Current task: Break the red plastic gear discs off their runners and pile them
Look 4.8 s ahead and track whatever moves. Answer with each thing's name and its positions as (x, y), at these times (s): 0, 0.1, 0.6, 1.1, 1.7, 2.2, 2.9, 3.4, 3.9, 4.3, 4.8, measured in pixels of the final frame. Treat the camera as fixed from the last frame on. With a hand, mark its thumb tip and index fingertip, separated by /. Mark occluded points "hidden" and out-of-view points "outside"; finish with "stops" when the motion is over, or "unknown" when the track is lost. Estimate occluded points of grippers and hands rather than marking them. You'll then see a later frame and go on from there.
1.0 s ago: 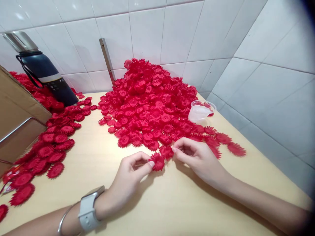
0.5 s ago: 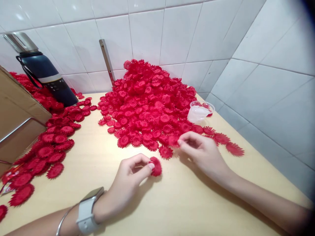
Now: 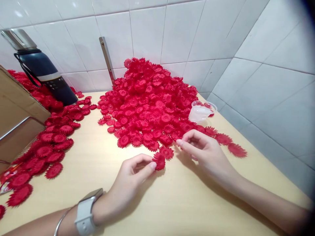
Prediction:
stack of red gear discs: (159, 161) (160, 161) (160, 166) (161, 170) (160, 169) (160, 168) (160, 163) (160, 165) (161, 168) stops
left hand: (160, 164)/(163, 166) (161, 165)/(164, 167) (164, 170)/(168, 177) (166, 174)/(166, 177) (166, 177)/(166, 181) (165, 172)/(164, 176) (161, 173)/(163, 176) (161, 175)/(164, 176) (159, 179)/(165, 178) stops
right hand: (177, 142)/(183, 147) (174, 147)/(182, 152) (164, 169)/(167, 174) (163, 165)/(167, 174) (160, 179)/(169, 178) (164, 171)/(166, 174) (167, 174)/(165, 178) (165, 172)/(168, 182) (166, 177)/(169, 182) stops

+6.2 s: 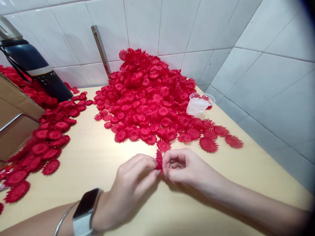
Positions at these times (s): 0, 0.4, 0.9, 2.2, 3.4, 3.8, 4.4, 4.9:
stack of red gear discs: (159, 161) (158, 160) (157, 158) hidden (161, 165) (159, 167) (154, 163) (150, 159)
left hand: (156, 172)/(162, 174) (158, 171)/(162, 173) (154, 164)/(158, 169) unknown
right hand: (167, 178)/(165, 175) (164, 176)/(167, 177) (175, 146)/(176, 149) unknown

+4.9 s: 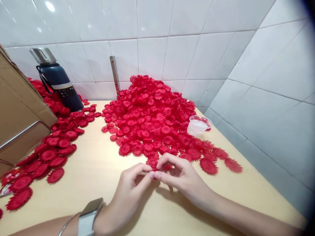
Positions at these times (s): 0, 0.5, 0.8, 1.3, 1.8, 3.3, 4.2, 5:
stack of red gear discs: (154, 174) (156, 176) (158, 176) (160, 177) (158, 169) (161, 178) stops
left hand: (157, 172)/(163, 179) (158, 177)/(162, 186) (158, 177)/(162, 185) (158, 175)/(160, 184) (155, 169)/(156, 179) (160, 179)/(165, 184) (160, 178)/(160, 185) (162, 180)/(162, 184)
right hand: (155, 172)/(159, 174) (156, 176)/(161, 180) (160, 176)/(162, 182) (165, 176)/(168, 179) (175, 160)/(178, 164) (163, 176)/(165, 182) (161, 179)/(164, 183) (160, 184)/(164, 187)

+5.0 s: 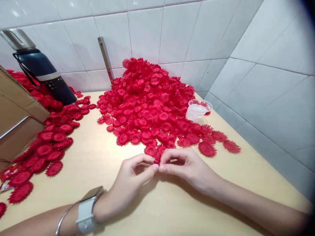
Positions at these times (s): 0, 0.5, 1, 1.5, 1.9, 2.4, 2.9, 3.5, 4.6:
red gear disc: hidden (167, 150) (168, 138) hidden hidden hidden hidden hidden hidden
left hand: (159, 165)/(160, 170) (153, 159)/(156, 165) (156, 160)/(158, 165) (160, 165)/(163, 172) (157, 163)/(159, 169) (157, 162)/(159, 168) (156, 166)/(159, 171) (159, 166)/(164, 173) (161, 168)/(157, 174)
right hand: (158, 170)/(161, 172) (171, 145)/(173, 151) (175, 140)/(178, 140) (162, 165)/(163, 171) (162, 162)/(162, 167) (173, 141)/(172, 146) (178, 131)/(180, 133) (159, 167)/(163, 169) (160, 168)/(159, 173)

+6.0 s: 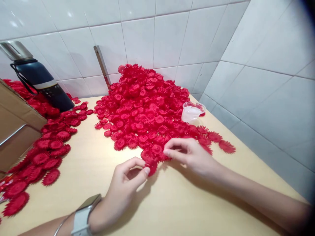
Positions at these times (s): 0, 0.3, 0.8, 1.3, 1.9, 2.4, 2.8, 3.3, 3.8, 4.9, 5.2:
stack of red gear discs: (151, 168) (154, 166) (176, 214) (153, 162) (156, 168) (171, 196) (154, 163) (157, 170) (156, 169) (155, 166) (155, 165)
left hand: (154, 168)/(155, 175) (153, 170)/(157, 176) (166, 220)/(182, 225) (153, 164)/(155, 169) (155, 170)/(157, 175) (162, 198)/(172, 202) (154, 163)/(158, 166) (157, 170)/(161, 174) (157, 169)/(158, 175) stops
right hand: (162, 156)/(163, 162) (165, 147)/(165, 153) (171, 141)/(172, 147) (158, 165)/(160, 166) (165, 160)/(165, 166) (172, 140)/(172, 143) (162, 160)/(163, 163) (155, 167)/(161, 171) (158, 168)/(161, 172) (158, 169)/(158, 172) (157, 169)/(157, 172)

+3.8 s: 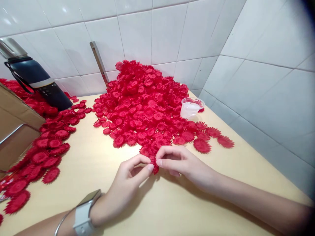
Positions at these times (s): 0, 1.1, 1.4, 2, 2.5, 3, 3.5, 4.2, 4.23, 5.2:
stack of red gear discs: (154, 165) (153, 162) (153, 161) (152, 164) (156, 169) (156, 171) (147, 159) (145, 164) (145, 163) (154, 160)
red gear disc: hidden hidden hidden hidden hidden hidden (161, 151) (177, 137) (176, 137) hidden
left hand: (156, 165)/(157, 170) (153, 165)/(154, 169) (154, 166)/(155, 170) (154, 165)/(154, 171) (154, 177)/(161, 181) (152, 170)/(159, 179) (145, 158)/(140, 163) (143, 162)/(136, 166) (144, 161)/(137, 166) (152, 166)/(154, 167)
right hand: (157, 163)/(159, 168) (157, 165)/(156, 167) (155, 165)/(156, 168) (156, 165)/(156, 168) (167, 149)/(164, 154) (167, 148)/(168, 153) (165, 144)/(170, 148) (166, 139)/(162, 145) (167, 138)/(161, 144) (164, 157)/(160, 162)

